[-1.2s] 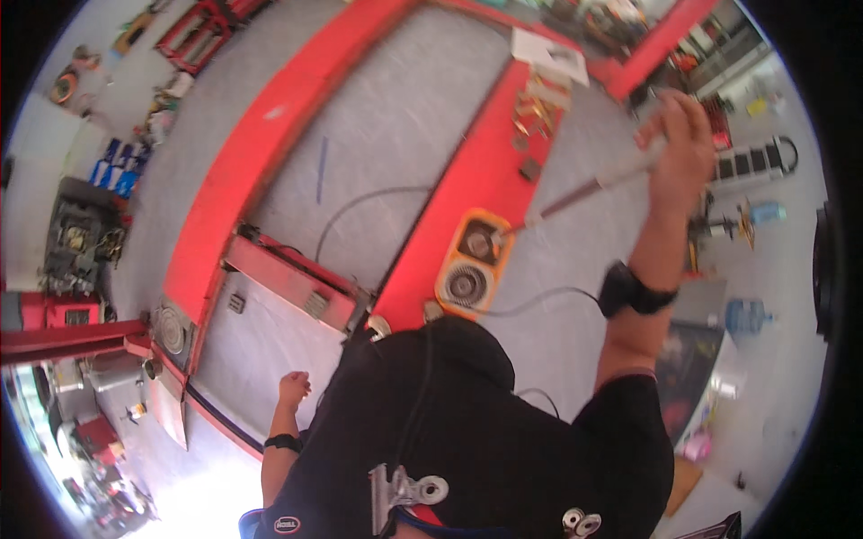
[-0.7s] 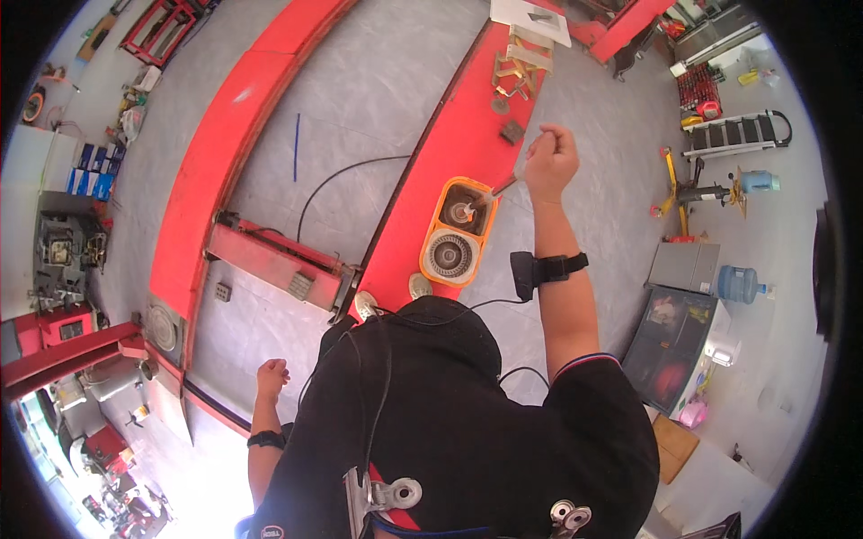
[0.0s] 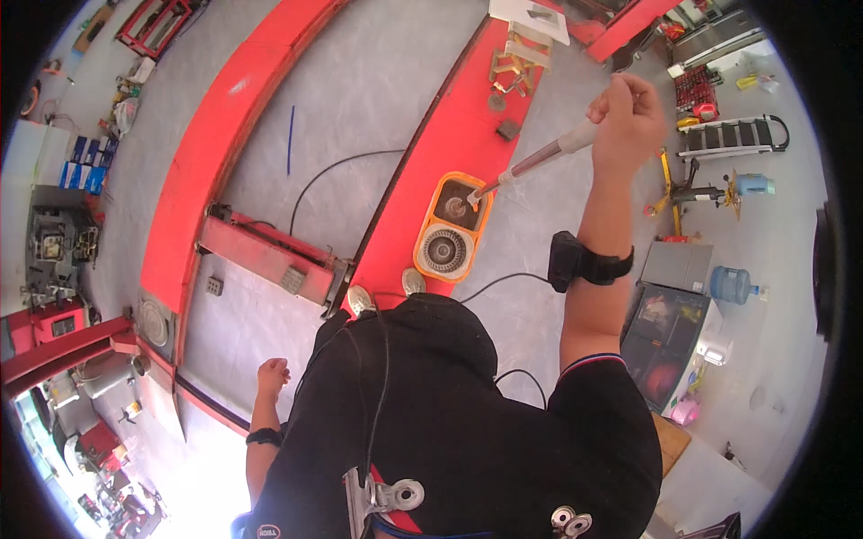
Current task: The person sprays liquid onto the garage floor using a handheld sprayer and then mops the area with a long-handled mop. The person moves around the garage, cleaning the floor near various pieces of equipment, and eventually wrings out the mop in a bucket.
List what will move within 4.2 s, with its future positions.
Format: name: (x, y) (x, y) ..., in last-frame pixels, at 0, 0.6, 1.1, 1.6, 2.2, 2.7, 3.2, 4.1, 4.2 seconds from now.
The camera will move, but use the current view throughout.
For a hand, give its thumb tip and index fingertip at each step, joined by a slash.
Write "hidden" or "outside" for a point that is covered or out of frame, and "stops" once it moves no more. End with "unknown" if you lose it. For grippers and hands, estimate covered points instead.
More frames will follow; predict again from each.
long-handled spin mop: (529, 163) (511, 173) (523, 172) (524, 178) (548, 181) (547, 181) (525, 181) stops
left hand: (285, 360)/(287, 362) (287, 359)/(290, 362) (285, 366)/(287, 368) (287, 364)/(287, 364) (273, 353)/(275, 355) (275, 347)/(276, 347) (277, 362)/(278, 363) stops
right hand: (619, 80)/(613, 80) (564, 100)/(562, 100) (599, 104)/(595, 107) (566, 89)/(562, 89) (591, 94)/(586, 96) (604, 74)/(600, 80) (575, 127)/(573, 129) (570, 121)/(568, 125) (565, 126)/(564, 129)

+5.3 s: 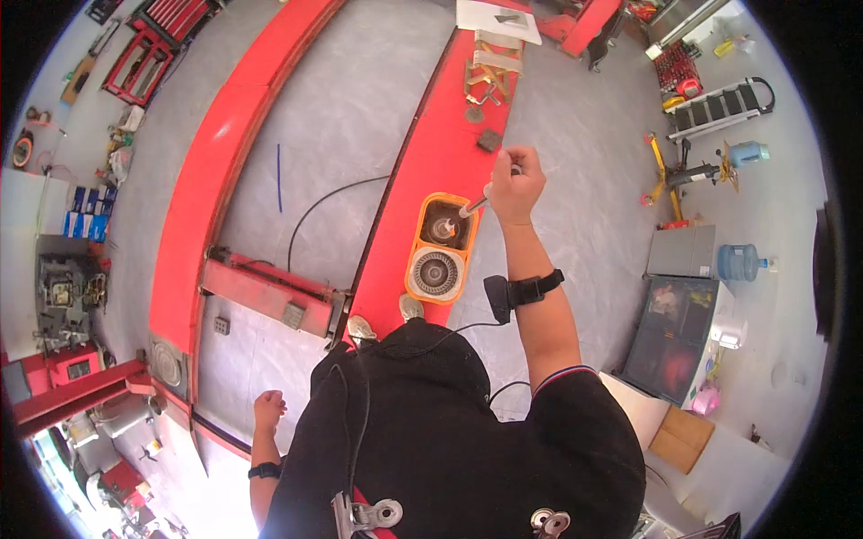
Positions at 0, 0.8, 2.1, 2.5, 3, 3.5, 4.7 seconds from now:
long-handled spin mop: (476, 203) (511, 188) (595, 208) (578, 258) (538, 290) (492, 302) (454, 316)
left hand: (280, 393)/(282, 394) (298, 414)/(300, 416) (290, 409)/(294, 411) (284, 408)/(287, 410) stops
right hand: (501, 152)/(504, 157) (565, 103)/(563, 126) unknown

